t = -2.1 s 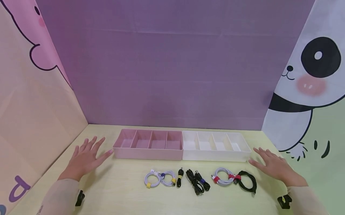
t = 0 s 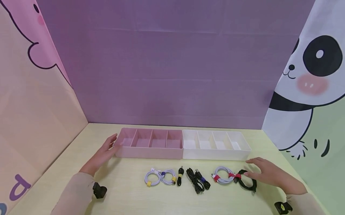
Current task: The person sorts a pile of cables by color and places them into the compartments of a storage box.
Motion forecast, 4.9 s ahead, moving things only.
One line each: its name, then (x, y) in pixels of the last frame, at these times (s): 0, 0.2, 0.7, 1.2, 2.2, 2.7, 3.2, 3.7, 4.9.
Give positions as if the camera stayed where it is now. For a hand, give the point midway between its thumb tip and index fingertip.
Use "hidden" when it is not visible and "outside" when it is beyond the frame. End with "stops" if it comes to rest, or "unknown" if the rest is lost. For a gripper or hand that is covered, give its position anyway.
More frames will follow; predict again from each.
coiled black cable with red tie: (247, 180) (247, 180) (247, 180) (247, 180) (247, 181) (248, 182) (248, 181) (249, 178) (247, 163)
right hand: (239, 167) (238, 168) (238, 171) (239, 172) (241, 172) (243, 173) (244, 172) (244, 169) (244, 156)

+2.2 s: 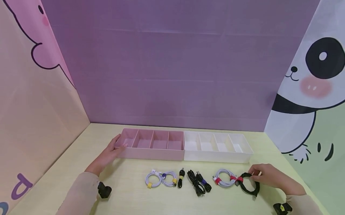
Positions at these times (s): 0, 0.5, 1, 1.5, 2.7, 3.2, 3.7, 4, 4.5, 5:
coiled black cable with red tie: (249, 184) (250, 185) (250, 184) (251, 180) (248, 165) (248, 162) (248, 156) (247, 151) (248, 144) (246, 140)
right hand: (243, 174) (244, 176) (245, 175) (246, 171) (246, 159) (245, 155) (246, 150) (246, 146) (247, 140) (246, 138)

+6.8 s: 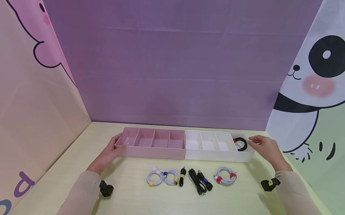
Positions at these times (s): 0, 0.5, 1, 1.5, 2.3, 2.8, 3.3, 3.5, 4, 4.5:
right hand: (241, 140) (238, 142) (235, 145) (232, 147) (226, 151) (221, 155) (215, 159) (213, 161) (205, 167) (201, 172)

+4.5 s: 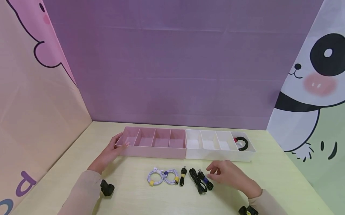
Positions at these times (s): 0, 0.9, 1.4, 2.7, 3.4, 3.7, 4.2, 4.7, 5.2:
small black cable with blue tie: (205, 180) (205, 180) (205, 179) (205, 177) (206, 171) (206, 169) (209, 164) (212, 160) (216, 155)
right hand: (202, 172) (199, 178) (198, 178) (199, 177) (200, 171) (201, 169) (203, 165) (206, 160) (210, 155)

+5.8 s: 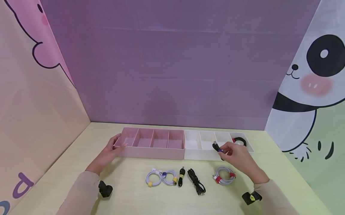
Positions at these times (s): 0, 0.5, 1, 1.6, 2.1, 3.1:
small black cable with blue tie: (219, 150) (223, 145) (226, 142) stops
right hand: (214, 151) (217, 146) (219, 143) (221, 140) stops

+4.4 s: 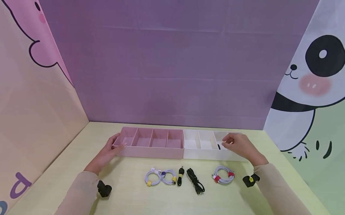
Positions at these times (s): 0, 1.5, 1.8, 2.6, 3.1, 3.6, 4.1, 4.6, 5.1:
right hand: (217, 142) (208, 151) (204, 154) (197, 163) (193, 167) (190, 172) (187, 176) (187, 178) (188, 179)

